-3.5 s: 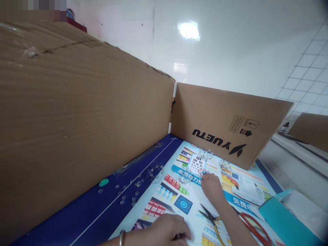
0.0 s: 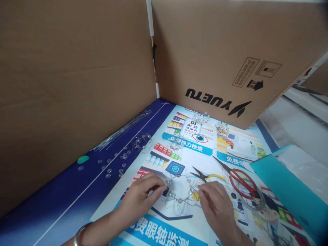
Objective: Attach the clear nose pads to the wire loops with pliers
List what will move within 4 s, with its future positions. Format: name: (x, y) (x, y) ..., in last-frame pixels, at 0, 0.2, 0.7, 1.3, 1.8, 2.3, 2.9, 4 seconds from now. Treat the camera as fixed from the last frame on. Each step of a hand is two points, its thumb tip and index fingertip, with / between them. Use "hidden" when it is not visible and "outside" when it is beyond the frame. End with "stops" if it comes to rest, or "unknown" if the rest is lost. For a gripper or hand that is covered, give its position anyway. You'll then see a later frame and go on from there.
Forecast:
wire loop ring with clear beads: (179, 192) (180, 190) (178, 192) (179, 194) (180, 196) (177, 209) (177, 198) (176, 192)
left hand: (163, 186)/(164, 189) (161, 183)/(163, 184) (161, 184)/(166, 181) (157, 198)/(175, 193) (168, 204)/(176, 200) (166, 213)/(173, 216) (165, 173)/(171, 181) (167, 178)/(170, 170)
right hand: (203, 194)/(199, 190) (204, 190)/(200, 188) (197, 197)/(190, 193) (190, 205)/(185, 200) (191, 206)/(186, 207) (192, 219)/(186, 224) (186, 179)/(187, 186) (191, 176)/(190, 173)

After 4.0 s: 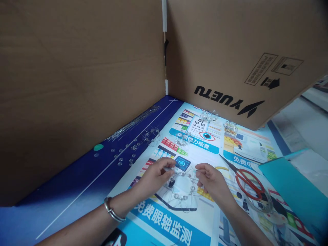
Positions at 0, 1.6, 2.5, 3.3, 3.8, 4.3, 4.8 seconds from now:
wire loop ring with clear beads: (182, 185) (188, 173) (197, 169) stops
left hand: (174, 171)/(177, 163) (182, 187)/(185, 161) (193, 178)/(194, 158) (167, 235)/(172, 234) (164, 225)/(167, 226) (186, 194)/(184, 196) (177, 195)/(169, 199)
right hand: (197, 171)/(196, 169) (201, 176)/(199, 162) outside outside outside outside outside

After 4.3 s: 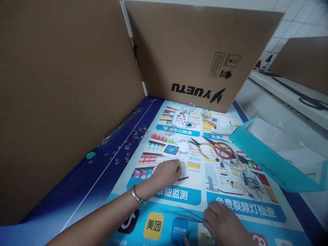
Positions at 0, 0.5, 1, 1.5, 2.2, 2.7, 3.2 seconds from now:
left hand: (179, 167)/(177, 170) (171, 169)/(166, 174) (173, 179)/(172, 183) (169, 199)/(168, 199) (178, 204)/(185, 202) unknown
right hand: (209, 221)/(206, 221) (205, 223)/(203, 225) (210, 218)/(204, 221) (212, 213)/(205, 218) (210, 211)/(203, 212) (213, 203)/(208, 207) (197, 217)/(201, 222)

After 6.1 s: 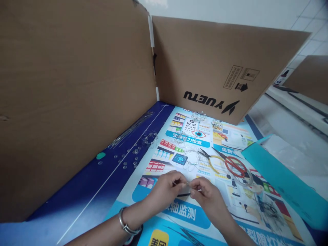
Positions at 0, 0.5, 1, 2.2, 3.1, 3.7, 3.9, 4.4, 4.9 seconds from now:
thin wire piece: hidden hidden hidden hidden (193, 197) (193, 192) (192, 191) (190, 187) (189, 188)
left hand: (183, 185)/(186, 187) (188, 185)/(185, 187) (181, 182)/(182, 184) (185, 186)/(186, 191) (187, 196)/(187, 200) (185, 195)/(188, 196) (181, 190)/(189, 193) (188, 187)/(186, 189) (190, 187)/(187, 189)
right hand: (193, 190)/(191, 188) (191, 188)/(190, 187) (196, 196)/(193, 192) (207, 220)/(203, 222) (200, 201)/(197, 207) (205, 200)/(199, 204) (201, 194)/(196, 200) (194, 191)/(193, 192) (193, 188)/(191, 191)

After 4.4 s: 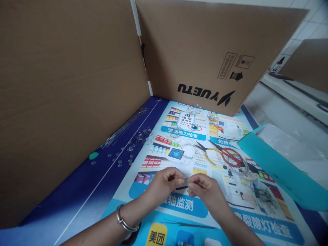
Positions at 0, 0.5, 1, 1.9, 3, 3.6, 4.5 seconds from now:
thin wire piece: hidden hidden hidden hidden (192, 201) (191, 196) (187, 184)
left hand: (183, 180)/(182, 182) (185, 179)/(183, 182) (185, 178)/(182, 181) (174, 175)/(177, 175) (189, 203)/(190, 203) (186, 196)/(188, 194) (181, 192)/(181, 195)
right hand: (190, 183)/(190, 184) (188, 180)/(187, 183) (188, 180)/(188, 183) (192, 229)/(191, 231) (201, 211)/(200, 212) (199, 198)/(200, 206) (197, 195)/(191, 195)

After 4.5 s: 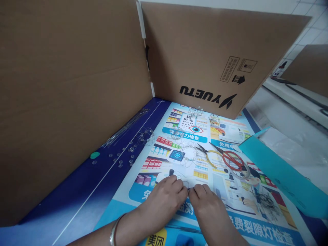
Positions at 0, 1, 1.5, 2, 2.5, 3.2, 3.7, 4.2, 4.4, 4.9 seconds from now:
thin wire piece: (188, 187) (188, 184) (189, 196) (193, 201) (189, 189) (187, 187) (187, 186) (187, 185) (187, 184) (182, 184)
left hand: (182, 195)/(182, 198) (184, 183)/(184, 187) (185, 202)/(184, 201) (182, 220)/(182, 214) (184, 194)/(186, 197) (183, 186)/(183, 188) (185, 186)/(184, 188) (187, 186)/(184, 189) (185, 185)/(183, 188) (176, 180)/(177, 179)
right hand: (197, 198)/(191, 198) (192, 187)/(191, 188) (196, 199)/(197, 202) (200, 190)/(201, 191) (195, 191)/(194, 195) (189, 189)/(190, 191) (190, 186)/(190, 189) (191, 186)/(191, 189) (191, 185)/(190, 188) (192, 214)/(192, 215)

